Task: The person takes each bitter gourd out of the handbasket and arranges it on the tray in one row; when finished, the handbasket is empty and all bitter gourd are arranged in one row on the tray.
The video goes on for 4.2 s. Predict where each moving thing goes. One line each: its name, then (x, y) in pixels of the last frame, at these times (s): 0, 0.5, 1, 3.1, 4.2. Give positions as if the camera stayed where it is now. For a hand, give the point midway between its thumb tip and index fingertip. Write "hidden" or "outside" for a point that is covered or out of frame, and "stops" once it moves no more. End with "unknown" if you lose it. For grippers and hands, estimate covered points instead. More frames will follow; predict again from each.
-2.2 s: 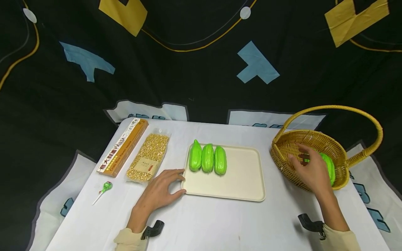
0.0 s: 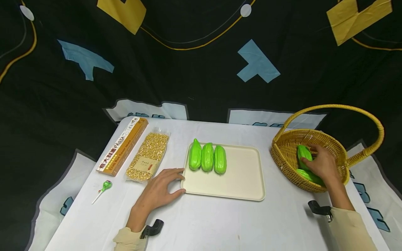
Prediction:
green bitter gourd: (305, 157) (302, 157) (304, 154) (286, 157) (256, 160)
right hand: (300, 152) (296, 153) (298, 150) (281, 154) (251, 156)

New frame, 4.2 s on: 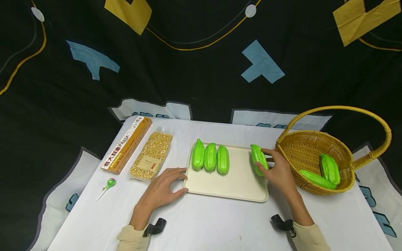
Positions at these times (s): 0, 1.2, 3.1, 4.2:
green bitter gourd: (259, 160) (238, 163) stops
right hand: (254, 156) (232, 158) (269, 158) (299, 166)

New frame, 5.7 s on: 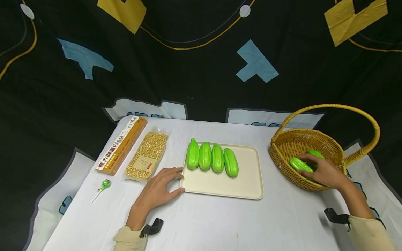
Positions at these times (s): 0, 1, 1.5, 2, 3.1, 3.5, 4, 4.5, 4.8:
green bitter gourd: (303, 167) (307, 164) (304, 162) (293, 162) (261, 164) (256, 163) (251, 163) (246, 164) (244, 164)
right hand: (290, 164) (295, 155) (294, 152) (283, 152) (253, 156) (248, 154) (243, 153) (239, 153) (238, 152)

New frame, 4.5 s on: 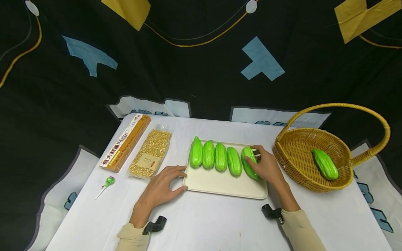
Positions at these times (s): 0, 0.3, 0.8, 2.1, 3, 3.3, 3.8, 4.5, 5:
right hand: (243, 152) (242, 151) (244, 150) (281, 153) (302, 155) (307, 155) (312, 156) stops

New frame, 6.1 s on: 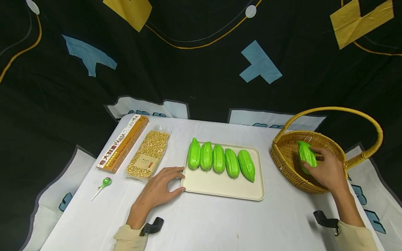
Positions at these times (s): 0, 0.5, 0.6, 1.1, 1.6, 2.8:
green bitter gourd: (307, 157) (302, 157) (301, 156) (295, 157) (287, 160) hidden
right hand: (301, 155) (296, 155) (294, 155) (289, 157) (281, 160) unknown

